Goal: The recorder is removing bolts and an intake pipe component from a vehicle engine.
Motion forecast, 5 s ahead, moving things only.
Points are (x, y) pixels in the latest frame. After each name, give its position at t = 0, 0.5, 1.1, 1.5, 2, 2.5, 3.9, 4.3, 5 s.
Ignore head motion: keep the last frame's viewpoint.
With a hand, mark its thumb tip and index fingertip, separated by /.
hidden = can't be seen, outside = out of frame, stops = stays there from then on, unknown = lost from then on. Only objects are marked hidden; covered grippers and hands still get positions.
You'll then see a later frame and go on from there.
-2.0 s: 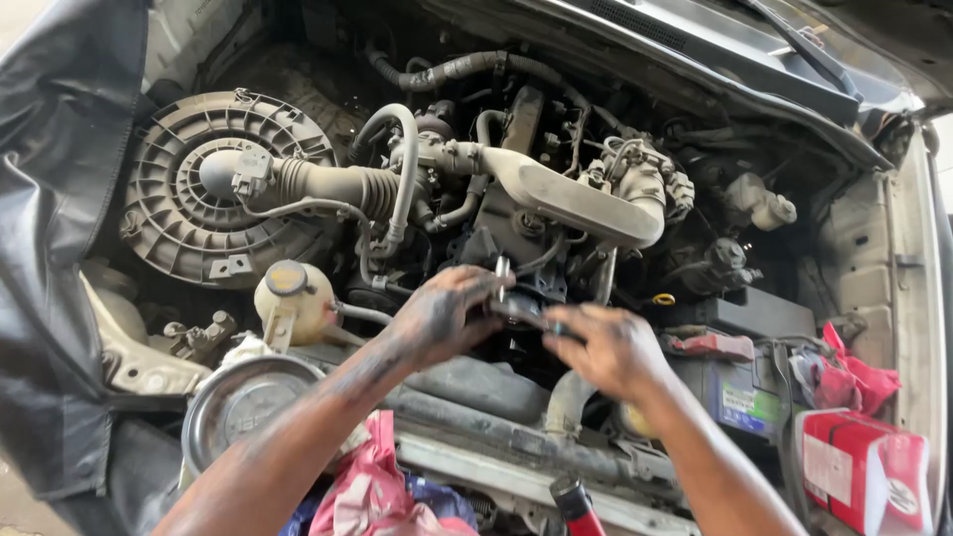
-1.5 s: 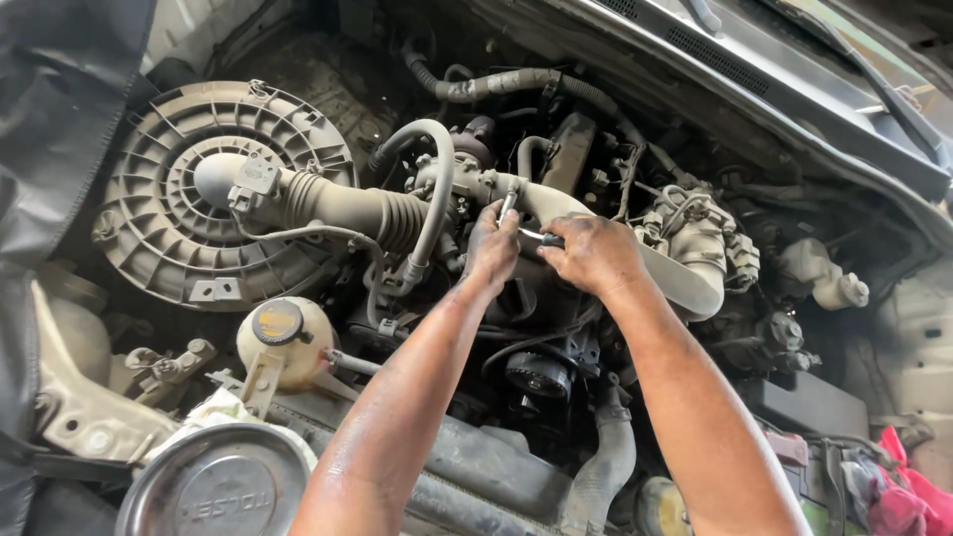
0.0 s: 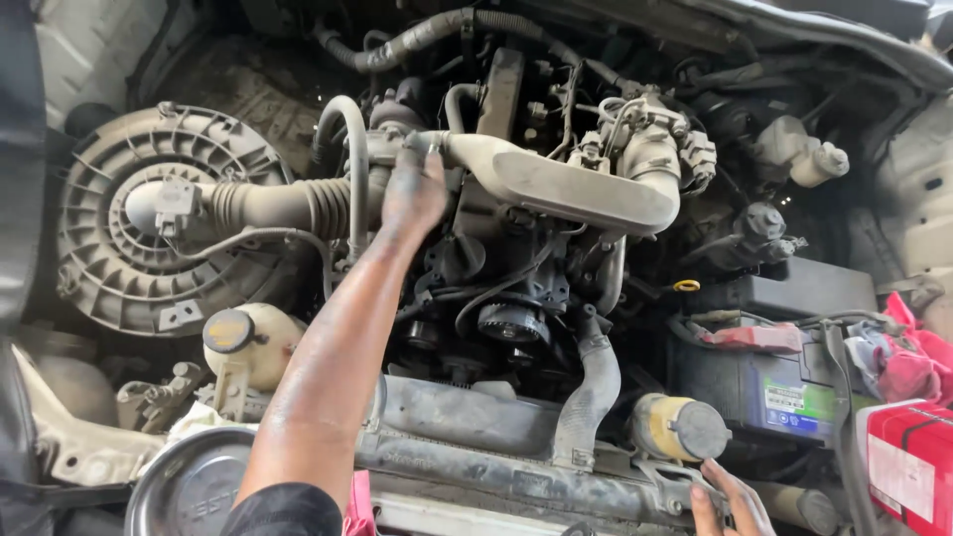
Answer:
ratchet wrench with teal-black handle and socket: (420, 152) (465, 191) (436, 178) (353, 135) (342, 150) (360, 136) (363, 139) (359, 140) (411, 152)
left hand: (439, 160)/(424, 167) (457, 171)/(427, 171) (418, 163)/(406, 162) (413, 161)/(405, 152) (395, 149)/(400, 159) (391, 151)/(406, 169) (415, 146)/(418, 157) (415, 152)/(415, 156) (398, 152)/(404, 157)
right hand: (699, 487)/(714, 467) (694, 498)/(704, 483) (697, 498)/(709, 483) (704, 502)/(718, 486) (703, 503)/(717, 485) (705, 500)/(717, 482) (700, 498)/(714, 481) (696, 495)/(710, 476) (692, 495)/(705, 477)

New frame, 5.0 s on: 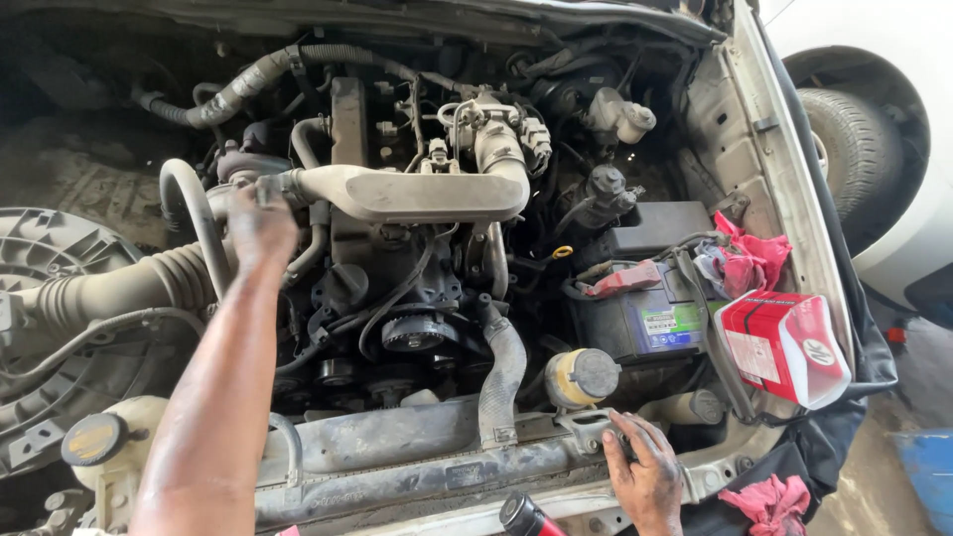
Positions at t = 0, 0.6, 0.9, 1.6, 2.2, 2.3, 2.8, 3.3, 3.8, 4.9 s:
ratchet wrench with teal-black handle and socket: (268, 188) (209, 182) (198, 194) (244, 184) (305, 204) (316, 205) (250, 201) (316, 217) (497, 355) hidden
left hand: (254, 191)/(262, 194) (265, 201)/(246, 190) (256, 180)/(263, 183) (265, 183)/(268, 185) (305, 196)/(282, 184) (292, 193)/(282, 190) (273, 193)/(284, 199) (323, 219)/(294, 201) (518, 374)/(479, 299) unknown
right hand: (607, 431)/(614, 412) (609, 429)/(617, 411) (608, 431)/(615, 412) (608, 428)/(615, 410) (609, 427)/(616, 407) (608, 426)/(616, 408) (608, 427)/(615, 408) (613, 424)/(625, 401) (522, 369)/(507, 315) unknown

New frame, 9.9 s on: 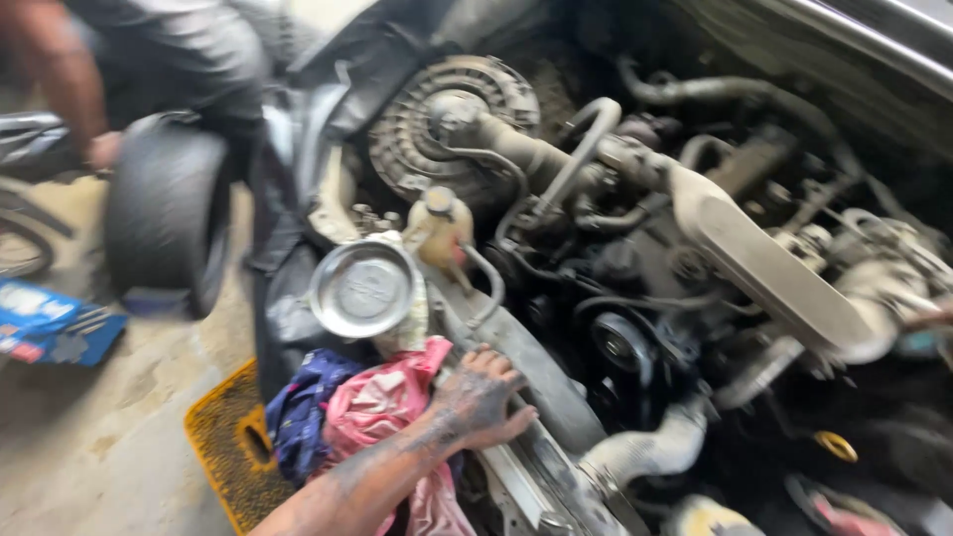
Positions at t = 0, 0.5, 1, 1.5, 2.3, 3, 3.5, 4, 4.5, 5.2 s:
ratchet wrench with teal-black handle and socket: outside outside (920, 445) outside outside outside outside outside outside outside
left hand: (533, 418)/(517, 385) (534, 416)/(523, 379) (523, 403)/(513, 368) (549, 277)/(549, 257) (542, 268)/(552, 257) (536, 261)/(545, 253) (540, 265)/(541, 264) (535, 294)/(532, 300) (534, 273)/(535, 264) (515, 285)/(531, 274)
right hand: (922, 295)/(913, 283) (923, 316)/(920, 296) (927, 422)/(919, 413) outside outside outside outside outside outside outside

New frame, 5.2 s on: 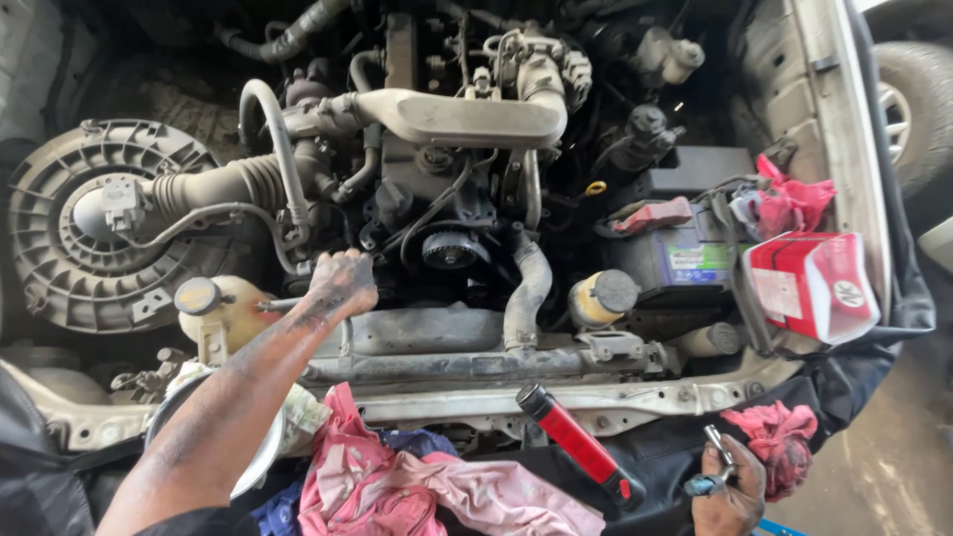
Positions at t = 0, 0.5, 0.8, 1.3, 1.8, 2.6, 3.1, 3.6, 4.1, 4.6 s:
ratchet wrench with teal-black handle and socket: (716, 476) (756, 319) (671, 98) (571, 8) (584, 19) (579, 58) (579, 12) (586, 17) (624, 59) (642, 202)
left hand: (366, 285)/(366, 265) (474, 331)/(449, 298) (473, 331)/(434, 295) (486, 355)/(446, 331) (491, 341)/(452, 323) (491, 339)/(455, 326) (490, 339)/(456, 324) (490, 341)/(459, 327) (489, 339)/(457, 325) (485, 333)/(450, 315)
right hand: (709, 450)/(722, 444) (712, 324)/(698, 319) (638, 128)/(629, 127) (556, 40)/(558, 48) (567, 45)/(564, 40) (570, 56)/(557, 45) (564, 40)/(559, 38) (569, 48)/(565, 36) (593, 88)/(587, 78) (618, 224)/(602, 227)

